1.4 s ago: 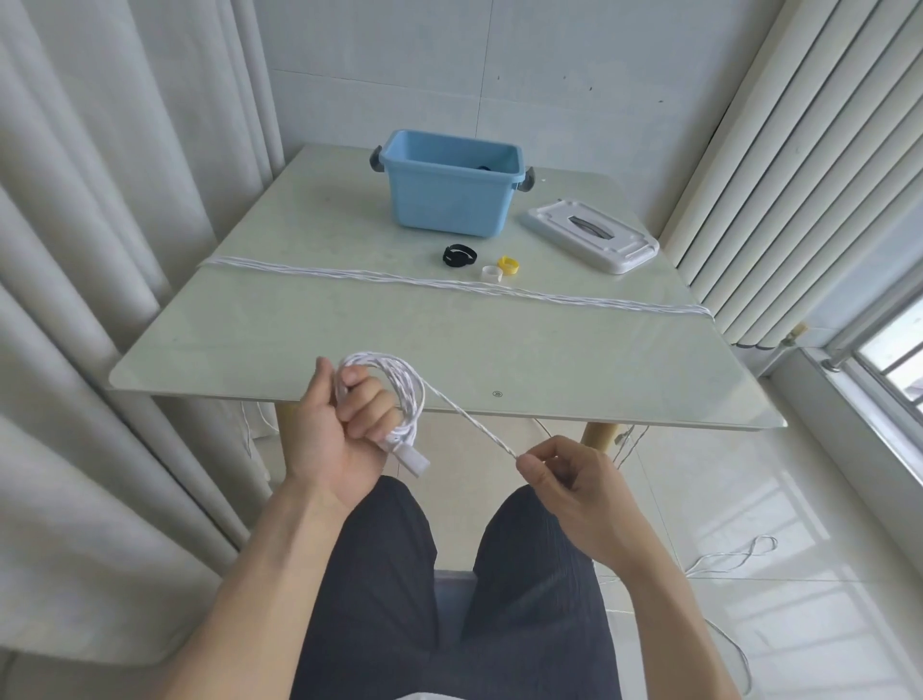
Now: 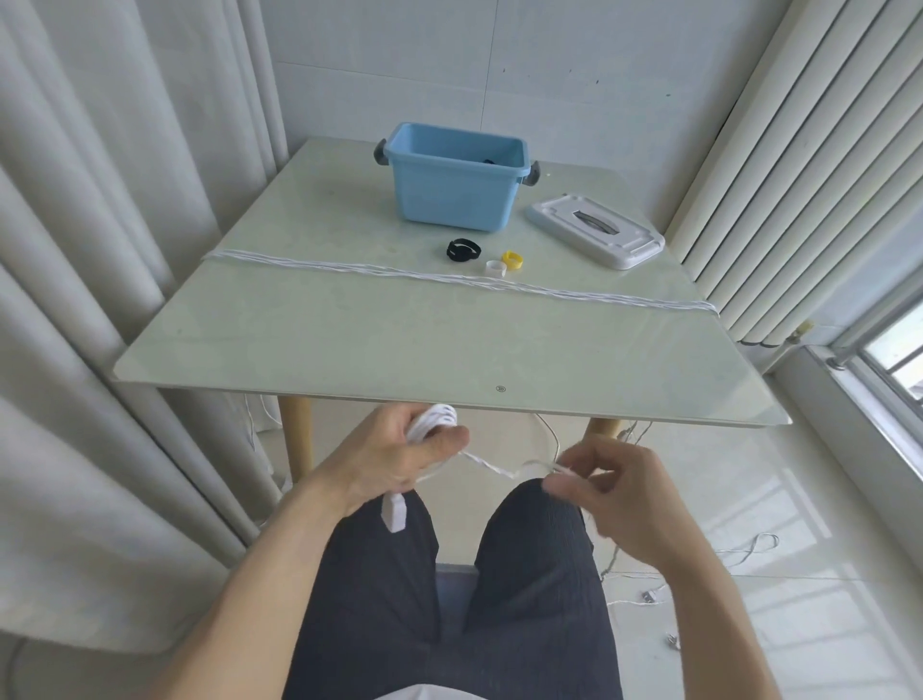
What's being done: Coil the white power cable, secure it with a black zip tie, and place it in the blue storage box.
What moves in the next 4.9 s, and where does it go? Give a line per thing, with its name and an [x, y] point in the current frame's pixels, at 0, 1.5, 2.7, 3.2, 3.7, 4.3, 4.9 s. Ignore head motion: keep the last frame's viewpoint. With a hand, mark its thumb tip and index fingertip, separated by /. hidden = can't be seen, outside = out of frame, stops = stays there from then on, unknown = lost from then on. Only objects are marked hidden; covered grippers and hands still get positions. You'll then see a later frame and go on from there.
white power cable: [428, 440] [440, 497] [421, 394] [459, 523] [466, 460] [401, 393] [467, 501]
left hand: [474, 434]/[432, 454] [470, 461]/[472, 483] [430, 375]/[429, 380] [519, 431]/[509, 489] [458, 397]/[440, 458] [371, 351]/[382, 366] [504, 443]/[485, 492]
right hand: [546, 478]/[559, 479] [625, 374]/[597, 401] [456, 497]/[438, 496] [483, 482]/[500, 489] [545, 429]/[544, 466] [473, 497]/[468, 515] [482, 492]/[503, 490]

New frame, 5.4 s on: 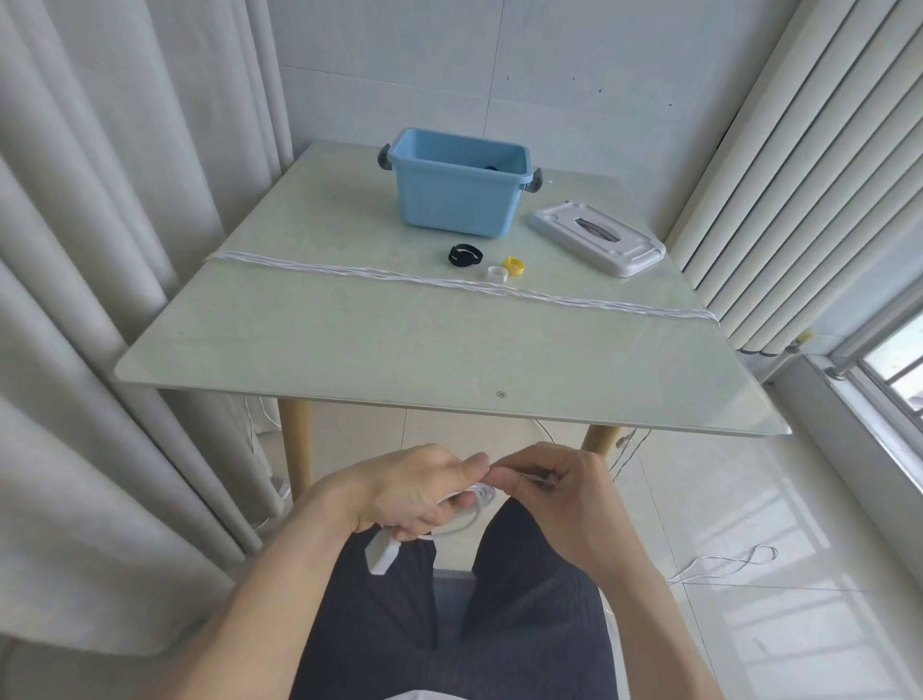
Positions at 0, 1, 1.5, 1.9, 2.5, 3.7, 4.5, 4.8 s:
white power cable: [450, 509] [459, 444] [463, 549] [456, 489] [418, 394] [435, 433] [487, 470] [499, 483]
left hand: [500, 453]/[462, 512] [479, 440]/[467, 452] [511, 462]/[495, 556] [464, 424]/[437, 478] [434, 381]/[426, 373] [413, 371]/[406, 414] [518, 431]/[500, 477] [530, 421]/[500, 498]
right hand: [488, 470]/[488, 478] [487, 499]/[466, 510] [482, 519]/[506, 494] [528, 462]/[534, 480] [479, 512]/[471, 518] [541, 444]/[542, 468] [493, 487]/[486, 501] [511, 427]/[538, 425]

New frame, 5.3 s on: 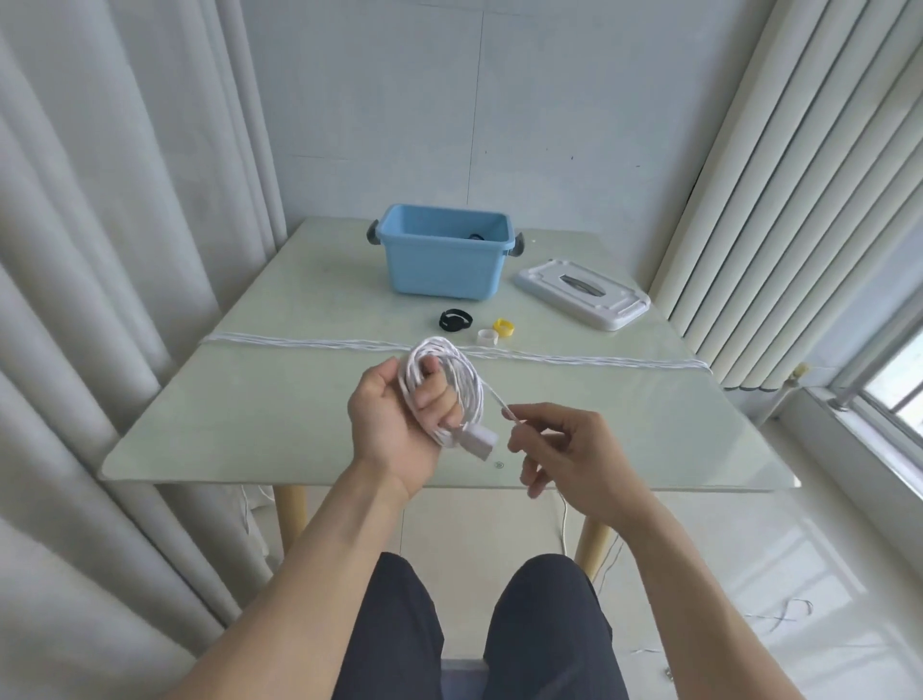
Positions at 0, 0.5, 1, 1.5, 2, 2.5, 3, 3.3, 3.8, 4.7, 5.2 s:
white power cable: [444, 390] [478, 345] [491, 395] [484, 352] [472, 331] [470, 328] [455, 299] [444, 291] [443, 289] [421, 281] [414, 278]
white cable tie: [487, 338] [487, 338] [487, 338] [487, 338] [487, 338] [487, 338] [487, 338] [487, 338] [483, 303] [495, 335] [472, 327]
left hand: [405, 358]/[431, 368] [501, 339]/[483, 347] [516, 317]/[529, 379] [496, 288]/[501, 350] [475, 338]/[476, 329] [480, 317]/[491, 324] [442, 277]/[446, 299] [425, 267]/[443, 298] [431, 275]/[446, 298] [404, 267]/[428, 295] [406, 266]/[420, 301]
right hand: [519, 430]/[503, 424] [494, 416]/[497, 399] [463, 395]/[488, 365] [476, 319]/[485, 323] [480, 300]/[487, 314] [481, 290]/[469, 303] [510, 308]/[500, 304] [477, 328]/[484, 323] [479, 301]/[487, 303] [479, 311]/[496, 319] [501, 314]/[493, 303]

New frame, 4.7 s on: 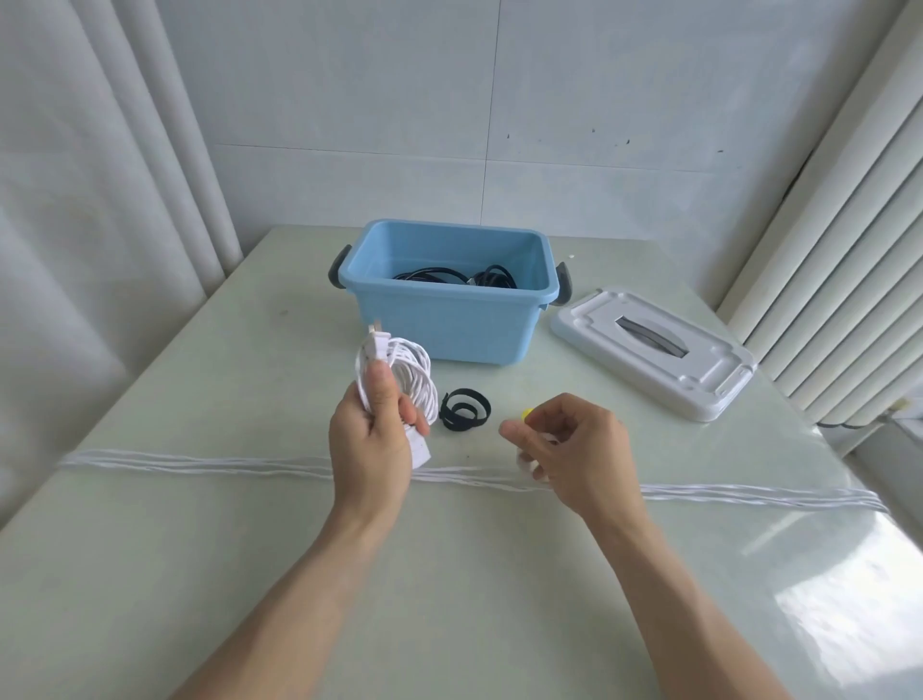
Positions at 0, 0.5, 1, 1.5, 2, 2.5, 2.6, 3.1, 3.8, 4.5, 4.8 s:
white power cable: [399, 385] [388, 376] [389, 368] [372, 366] [362, 360] [370, 360] [393, 366] [475, 479] [546, 606] [591, 664] [594, 627]
long black cable tie: [464, 410] [464, 410] [464, 410] [464, 410] [450, 370] [490, 352] [490, 392] [525, 668] outside outside outside
short black cable tie: hidden hidden hidden hidden [454, 395] [482, 415] stops
white cable tie: [528, 462] [490, 436] stops
left hand: [371, 359]/[412, 413] [371, 362]/[400, 409] [385, 370]/[404, 412] [368, 370]/[389, 408] [362, 367]/[379, 403] [369, 362]/[388, 400] [388, 368]/[403, 410] [496, 489]/[492, 518] [604, 663]/[587, 607] outside/[634, 676] [612, 638]/[607, 642]
right hand: [501, 421]/[530, 432] [537, 414]/[523, 394] [537, 414]/[537, 418] [513, 420]/[530, 409] [459, 381]/[462, 385] [491, 331]/[488, 353] [486, 366]/[472, 370] [522, 533]/[528, 605] [608, 648]/[611, 665] [603, 666]/[554, 680] [604, 636]/[577, 642]

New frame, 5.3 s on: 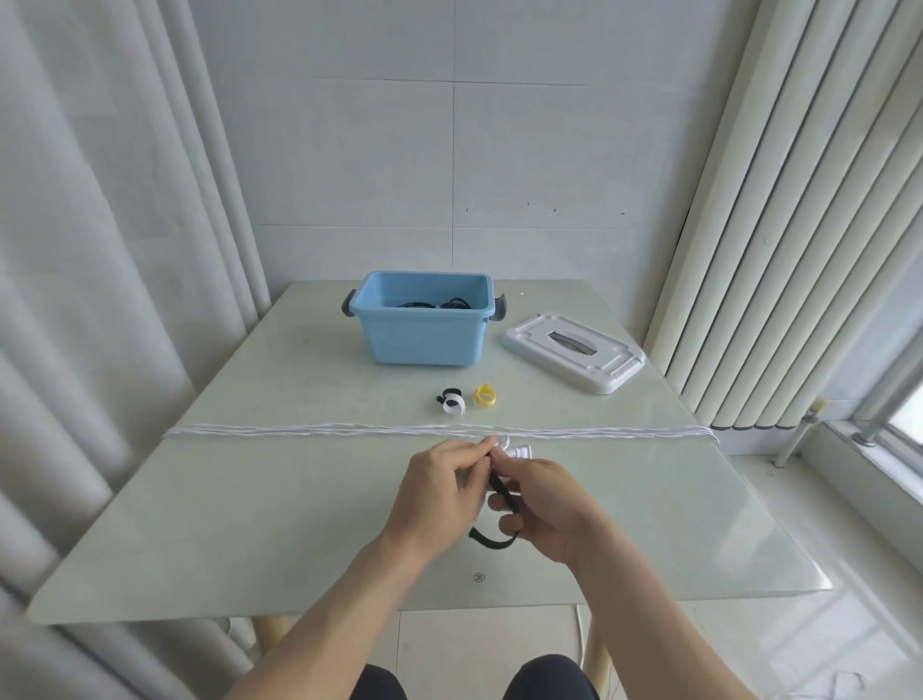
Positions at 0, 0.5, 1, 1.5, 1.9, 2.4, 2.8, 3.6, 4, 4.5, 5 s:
white power cable: [505, 459] [480, 464] [476, 477] [480, 475] [491, 494] [473, 479] [447, 442] [456, 464] [470, 476] [473, 492] [481, 484]
long black cable tie: [505, 508] [487, 509] [494, 530] [521, 539] [546, 532] [519, 535] [450, 453] [455, 437] [464, 413] [473, 426] [477, 412]
left hand: [483, 453]/[500, 440] [480, 453]/[479, 456] [469, 459]/[451, 494] [479, 454]/[494, 475] [485, 455]/[515, 476] [470, 445]/[490, 456] [455, 439]/[449, 469] [484, 427]/[459, 466] [473, 449]/[471, 474] [478, 468]/[469, 489] [500, 456]/[500, 482]
right hand: [484, 453]/[476, 473] [475, 460]/[452, 475] [472, 465]/[458, 480] [478, 466]/[472, 481] [481, 458]/[499, 483] [464, 444]/[482, 478] [473, 465]/[468, 497] [474, 424]/[458, 450] [487, 457]/[447, 446] [501, 447]/[495, 451] [512, 441]/[503, 442]

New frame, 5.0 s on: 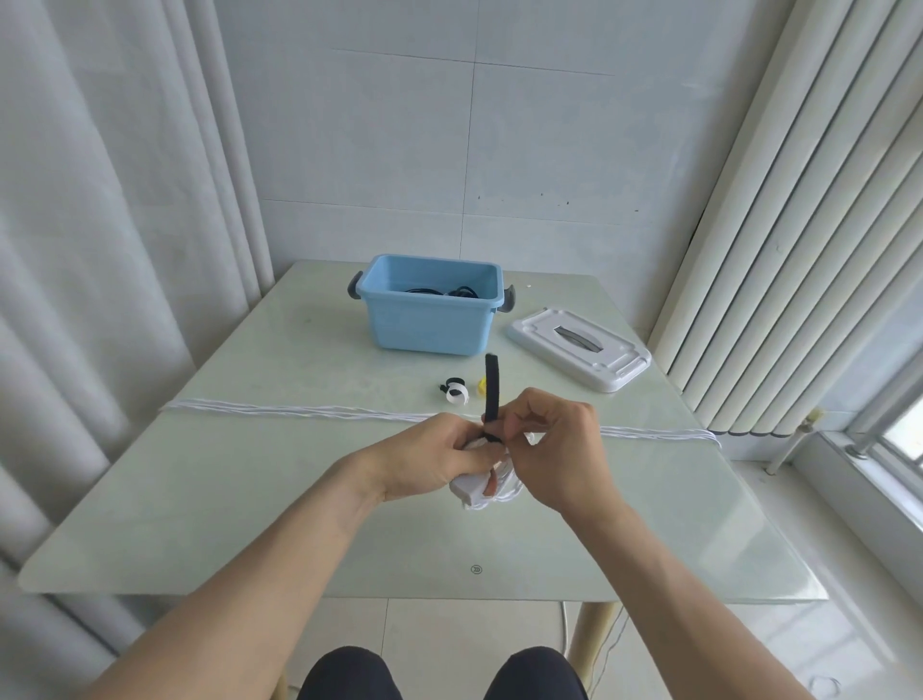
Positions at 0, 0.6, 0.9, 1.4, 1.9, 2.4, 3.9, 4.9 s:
white power cable: [486, 476] [469, 458] [463, 427] [463, 413] [470, 446] [469, 436] [471, 482] [474, 481]
long black cable tie: [492, 404] [478, 431] [475, 408] [475, 387] [464, 431] [457, 422] [467, 429] [483, 441]
left hand: [507, 449]/[505, 475] [482, 480]/[474, 480] [472, 445]/[474, 429] [479, 419]/[461, 387] [430, 427]/[467, 409] [473, 434]/[450, 419] [460, 433]/[471, 438] [482, 462]/[486, 455]
right hand: [519, 435]/[512, 436] [478, 423]/[494, 423] [478, 401]/[495, 408] [476, 370]/[497, 381] [465, 423]/[484, 401] [487, 396]/[501, 394] [470, 411]/[476, 416] [476, 435]/[483, 437]

